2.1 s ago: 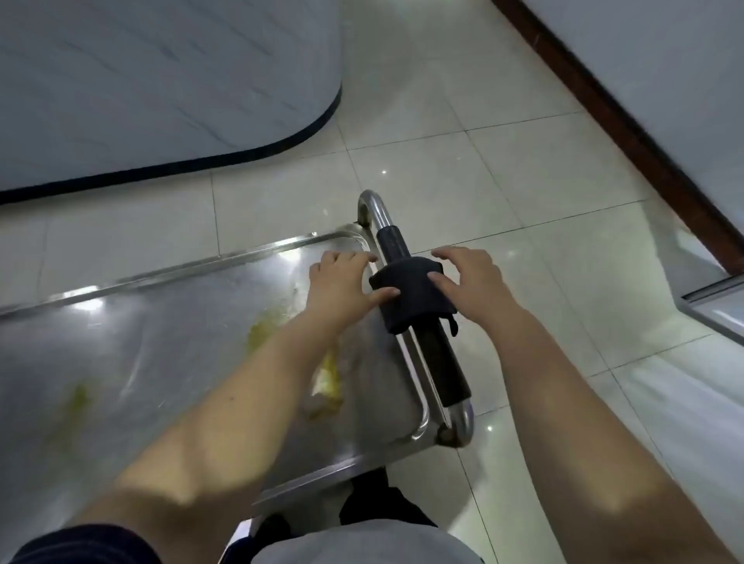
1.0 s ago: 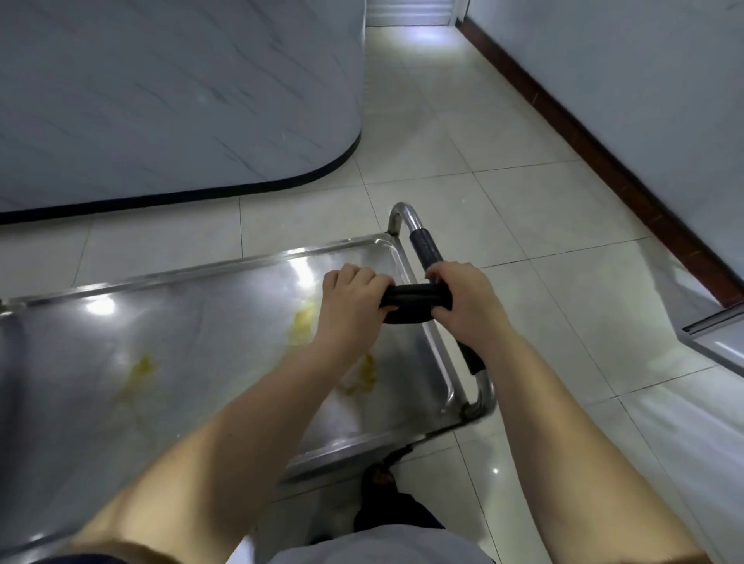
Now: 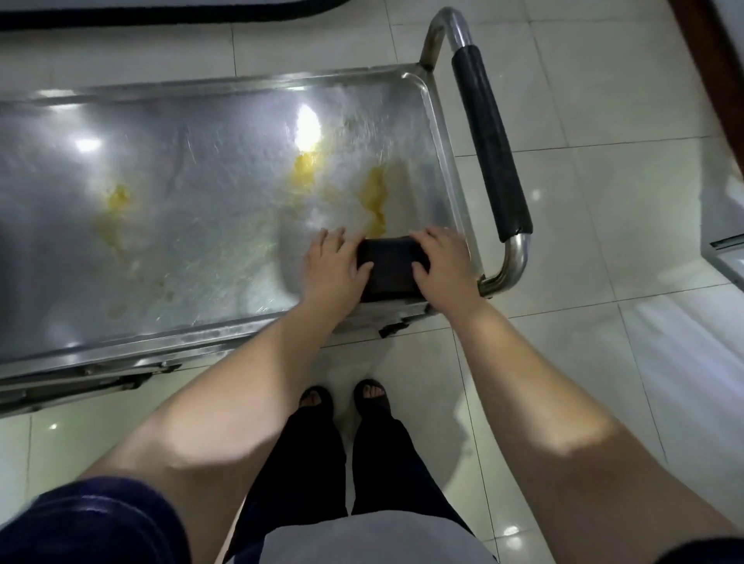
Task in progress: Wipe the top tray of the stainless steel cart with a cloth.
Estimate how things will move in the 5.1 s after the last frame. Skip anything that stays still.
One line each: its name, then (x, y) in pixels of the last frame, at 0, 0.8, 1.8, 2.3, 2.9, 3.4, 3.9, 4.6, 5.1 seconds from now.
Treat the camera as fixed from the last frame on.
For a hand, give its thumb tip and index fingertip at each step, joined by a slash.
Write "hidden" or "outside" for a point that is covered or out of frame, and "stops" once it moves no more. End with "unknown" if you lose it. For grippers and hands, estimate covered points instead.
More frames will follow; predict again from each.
dark folded cloth: (392, 267) (396, 219) (414, 235) (410, 232) (370, 87) (356, 237) (311, 98) (297, 117) (374, 78)
left hand: (361, 262)/(355, 234) (308, 209)/(295, 180) (295, 194)/(286, 167) (276, 147)/(264, 118) (276, 147)/(265, 117) (259, 139)/(250, 111) (223, 149)/(211, 122) stops
right hand: (413, 266)/(411, 236) (366, 217)/(367, 185) (388, 248)/(387, 214) (382, 249)/(382, 214) (338, 92)/(342, 65) (325, 255)/(320, 225) (280, 105)/(282, 78) (265, 123)/(263, 92) (340, 78)/(356, 56)

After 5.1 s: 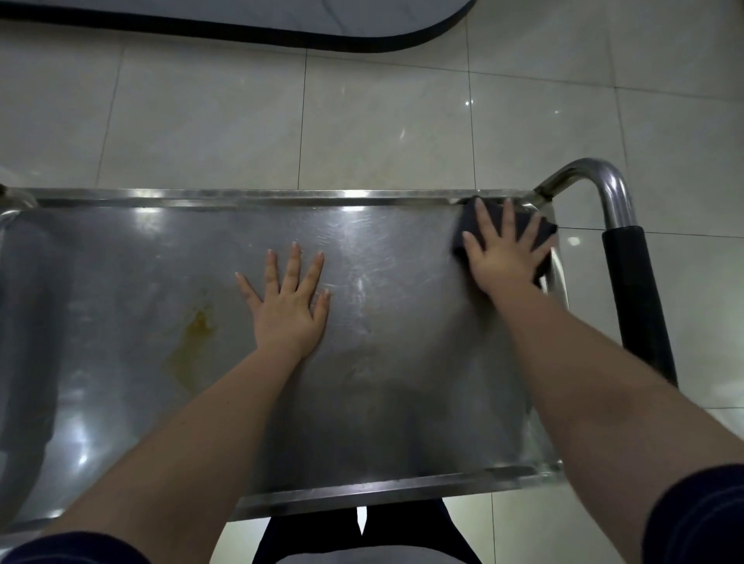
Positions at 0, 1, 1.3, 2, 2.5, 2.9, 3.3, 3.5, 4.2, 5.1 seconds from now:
dark folded cloth: (506, 234) (442, 303) (503, 313) (381, 404) (424, 433) (536, 446) (511, 429) (534, 404) (392, 420) (408, 254)
right hand: (468, 229)/(485, 198) (400, 311)/(408, 272) (469, 315)/(480, 279) (343, 429)/(341, 383) (366, 453)/(374, 405) (483, 432)/(508, 400) (485, 433)/(502, 396) (492, 382)/(512, 348) (363, 460)/(349, 412) (366, 257)/(375, 221)

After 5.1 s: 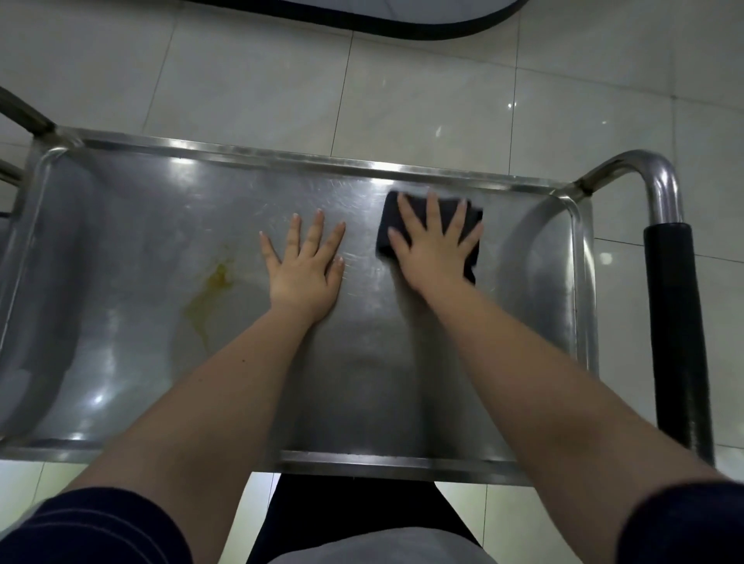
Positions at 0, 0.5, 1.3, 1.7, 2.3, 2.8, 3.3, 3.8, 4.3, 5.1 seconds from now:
dark folded cloth: (430, 230) (415, 267) (414, 300) (399, 248) (357, 205) (329, 249) (248, 291) (257, 335) (262, 372) (327, 416)
left hand: (338, 254)/(335, 221) (337, 254)/(334, 220) (207, 235)/(203, 198) (204, 230)/(200, 193) (205, 229)/(198, 190) (200, 229)/(197, 192) (198, 228)/(198, 192) (198, 231)/(198, 195) (196, 232)/(197, 196) (201, 236)/(201, 200)
right hand: (387, 228)/(401, 193) (385, 281)/(390, 242) (377, 276)/(413, 250) (362, 235)/(394, 208) (313, 185)/(350, 161) (273, 256)/(301, 223) (212, 306)/(229, 264) (237, 353)/(254, 309) (232, 393)/(244, 346) (282, 417)/(312, 378)

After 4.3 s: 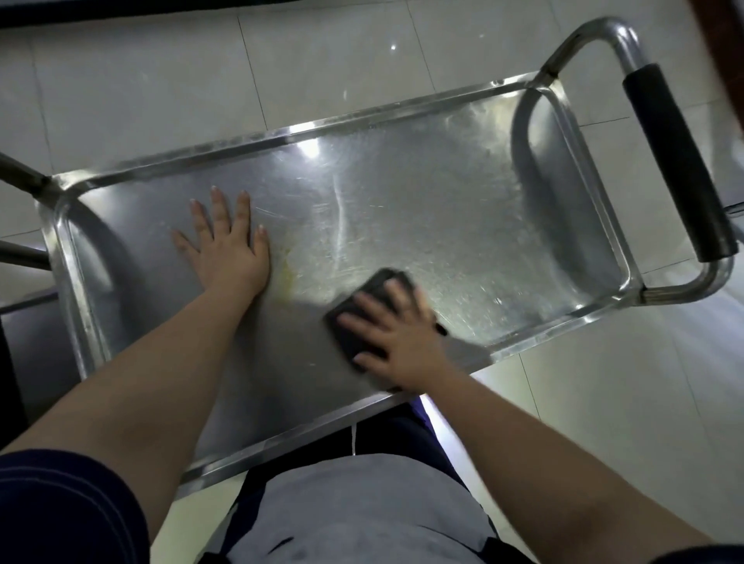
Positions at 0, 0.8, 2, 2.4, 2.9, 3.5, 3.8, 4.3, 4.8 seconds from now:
dark folded cloth: (378, 322) (447, 333) (374, 193) (425, 277) (408, 138) (405, 317) (320, 349) (269, 286) (278, 300)
left hand: (257, 228)/(238, 196) (263, 230)/(244, 197) (260, 225)/(238, 192) (263, 226)/(242, 194) (262, 226)/(240, 194) (258, 225)/(240, 194) (270, 277)/(255, 242) (301, 251)/(281, 220) (326, 294)/(315, 256)
right hand: (361, 350)/(351, 308) (409, 352)/(417, 311) (342, 206)/(344, 170) (400, 304)/(395, 266) (383, 157)/(386, 123) (373, 359)/(362, 317) (325, 332)/(311, 292) (335, 207)/(332, 175) (336, 207)/(333, 175)

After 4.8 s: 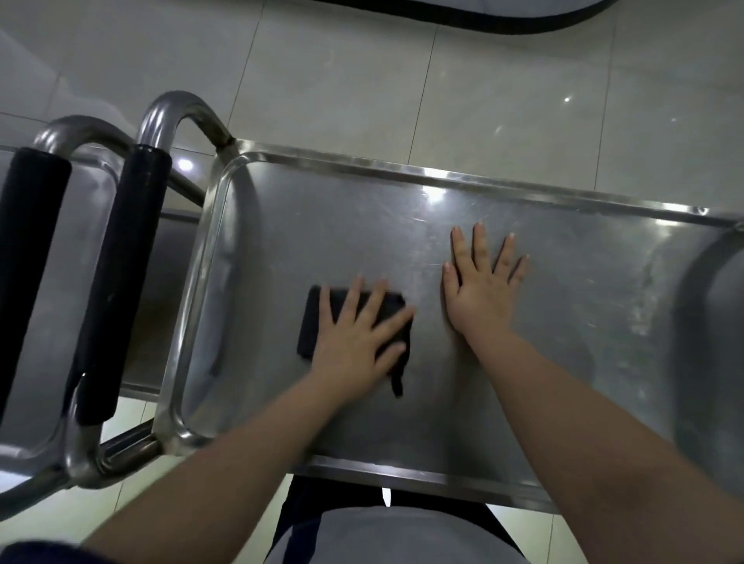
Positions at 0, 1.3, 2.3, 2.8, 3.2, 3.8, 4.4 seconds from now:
dark folded cloth: (355, 327) (375, 302) (379, 367) (311, 409) (355, 294) (311, 421) (267, 215)
left hand: (401, 344)/(408, 303) (413, 266)/(407, 225) (417, 354)/(414, 313) (363, 399)/(355, 356) (408, 295)/(404, 255) (362, 440)/(354, 388) (311, 218)/(295, 176)
right hand: (450, 264)/(462, 231) (440, 347)/(451, 310) (443, 353)/(450, 317) (451, 362)/(460, 324) (449, 362)/(458, 323) (372, 311)/(377, 273) (350, 300)/(355, 261)

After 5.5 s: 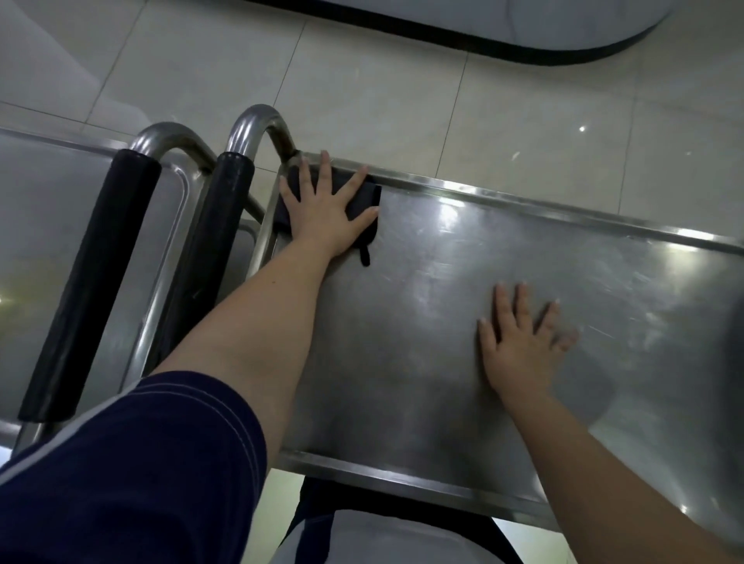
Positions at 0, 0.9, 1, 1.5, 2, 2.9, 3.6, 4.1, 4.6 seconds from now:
dark folded cloth: (329, 203) (435, 247) (373, 243) (354, 280) (378, 307) (428, 403) (413, 425) (441, 429) (307, 428)
left hand: (375, 205)/(359, 165) (472, 273)/(468, 228) (409, 253)/(393, 210) (399, 285)/(380, 242) (407, 314)/(390, 270) (478, 433)/(470, 380) (437, 441)/(425, 385) (489, 456)/(482, 399) (346, 420)/(325, 371)
right hand: (485, 321)/(502, 287) (497, 328)/(518, 295) (494, 328)/(515, 294) (496, 327)/(513, 294) (498, 333)/(515, 299) (506, 385)/(508, 346) (526, 384)/(537, 346) (527, 386)/(536, 347) (432, 413)/(425, 370)

